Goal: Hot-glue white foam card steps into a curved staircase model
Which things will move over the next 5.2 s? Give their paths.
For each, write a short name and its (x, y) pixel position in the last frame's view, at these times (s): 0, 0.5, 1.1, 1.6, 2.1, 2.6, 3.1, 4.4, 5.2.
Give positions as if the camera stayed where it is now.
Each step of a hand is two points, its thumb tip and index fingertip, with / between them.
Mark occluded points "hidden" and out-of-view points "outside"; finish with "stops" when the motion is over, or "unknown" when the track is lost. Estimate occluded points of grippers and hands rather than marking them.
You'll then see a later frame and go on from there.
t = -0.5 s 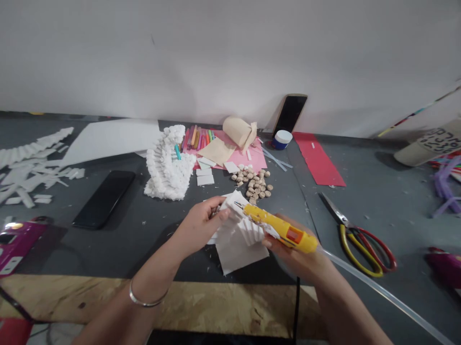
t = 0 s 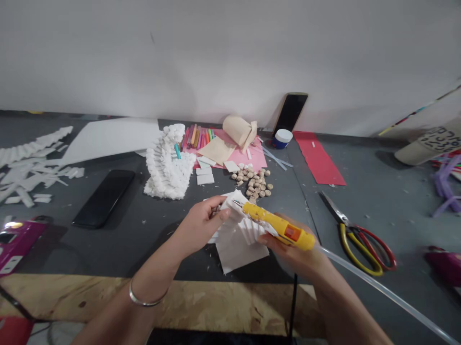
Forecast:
yellow hot glue gun: (279, 226) (282, 225) (287, 223) (298, 215) (306, 203) (296, 208) stops
larger white foam step section: (227, 215) (225, 213) (222, 207) (224, 208) (221, 210) (221, 211) (219, 211) (222, 227) (223, 227)
smaller white foam step section: (251, 231) (251, 231) (251, 231) (251, 231) (251, 231) (254, 230) (279, 211) (260, 208) (261, 208)
left hand: (232, 209)/(236, 201) (228, 205)/(232, 197) (226, 199)/(228, 192) (226, 200)/(229, 193) (225, 201)/(229, 191) (224, 199)/(229, 195) (223, 200)/(228, 194) (233, 211)/(240, 204) (234, 210)/(239, 203)
right hand: (258, 235)/(266, 236) (260, 233)/(271, 235) (263, 229)/(266, 226) (269, 222)/(274, 226) (305, 204)/(296, 208) (261, 232)/(257, 211) (282, 209)/(287, 210) (265, 201)/(270, 200) (266, 200)/(270, 199)

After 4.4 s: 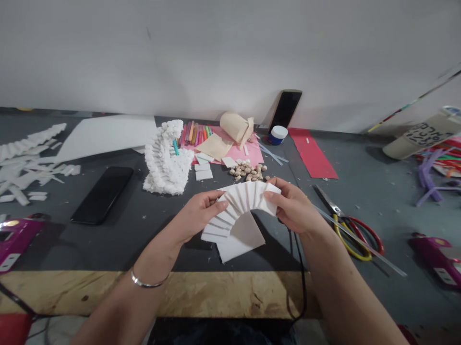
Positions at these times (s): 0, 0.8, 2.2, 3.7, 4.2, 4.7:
larger white foam step section: (222, 218) (223, 218) (222, 209) stops
smaller white foam step section: (259, 196) (259, 196) (249, 180) stops
left hand: (233, 202)/(238, 196) (233, 201)/(237, 196) (226, 190)/(228, 188) (228, 191)/(227, 191) stops
right hand: (262, 192)/(267, 192) (263, 191)/(267, 191) (238, 197)/(237, 205) (240, 188)/(245, 202) stops

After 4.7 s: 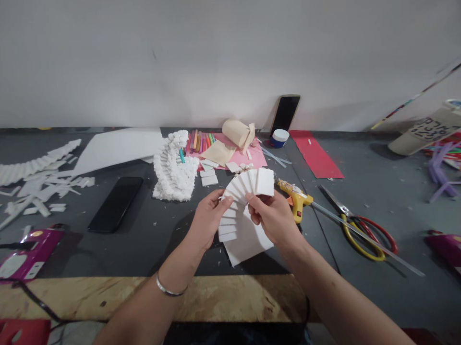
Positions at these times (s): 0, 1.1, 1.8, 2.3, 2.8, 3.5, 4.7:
larger white foam step section: (230, 213) (229, 213) (231, 211) (233, 209) (227, 221) (233, 232) (235, 235)
smaller white foam step section: (256, 182) (257, 183) (254, 178) (249, 174) (232, 183) (233, 193) (242, 199)
left hand: (236, 196)/(236, 196) (234, 196)/(234, 195) (234, 195)/(235, 195) (239, 211)/(236, 206) (230, 226)/(225, 217) (235, 263)/(240, 256) (234, 271)/(240, 263)
right hand: (246, 194)/(253, 202) (245, 194)/(249, 202) (243, 197)/(247, 201) (244, 196)/(245, 198) (244, 239)/(248, 243) (248, 240)/(253, 251) (253, 245)/(261, 254)

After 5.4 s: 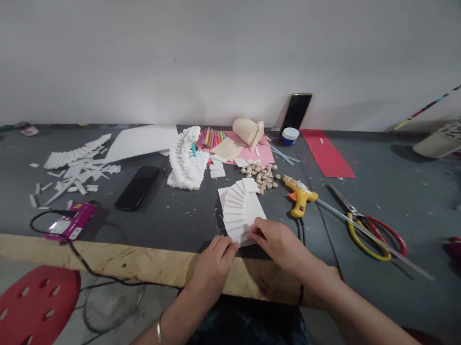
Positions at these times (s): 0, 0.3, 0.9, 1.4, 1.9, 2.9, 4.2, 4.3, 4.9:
right hand: (253, 232)/(257, 239) (257, 217)/(258, 221) (263, 198)/(262, 201) (246, 183)/(247, 180) (242, 185)/(245, 179) (263, 246)/(252, 244) (256, 257)/(244, 242) stops

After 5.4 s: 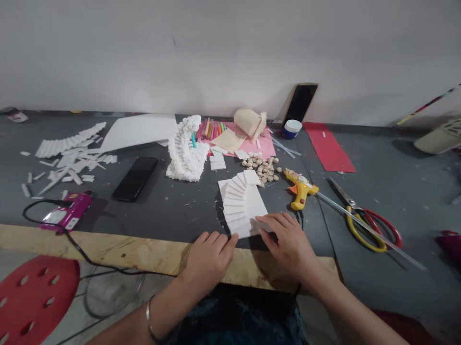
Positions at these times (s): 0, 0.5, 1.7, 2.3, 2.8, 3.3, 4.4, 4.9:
left hand: (230, 245)/(236, 236) (229, 244)/(236, 234) (230, 244)/(236, 232) (227, 243)/(235, 232) (227, 244)/(235, 232) (227, 244)/(234, 232) (227, 244)/(234, 233) (227, 240)/(230, 228)
right hand: (262, 228)/(254, 221) (253, 226)/(253, 227) (260, 216)/(257, 213) (263, 166)/(256, 169) (264, 164)/(254, 164) (262, 163)/(252, 164) unknown

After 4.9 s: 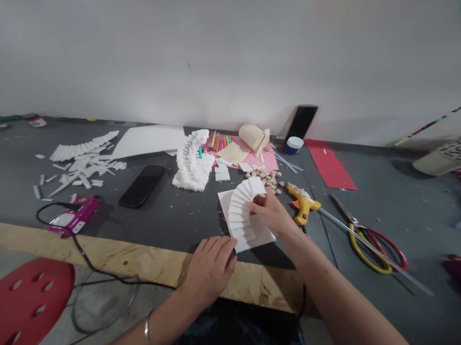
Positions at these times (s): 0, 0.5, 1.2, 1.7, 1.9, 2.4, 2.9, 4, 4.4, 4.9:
larger white foam step section: (240, 219) (241, 215) (242, 213) (242, 213) (242, 214) (238, 211) (242, 207) (240, 209) (242, 208) (241, 214)
smaller white foam step section: (253, 188) (261, 187) (266, 189) (267, 189) (267, 189) (260, 181) (259, 177) (259, 181) (259, 178) (249, 178)
left hand: (231, 251)/(235, 240) (244, 202)/(249, 200) (248, 203)/(247, 210) (246, 203)/(243, 212) (247, 203)/(242, 212) (242, 197)/(244, 202) (241, 198)/(245, 197) (237, 194)/(243, 196) (244, 203)/(244, 203) (235, 208)/(234, 205)

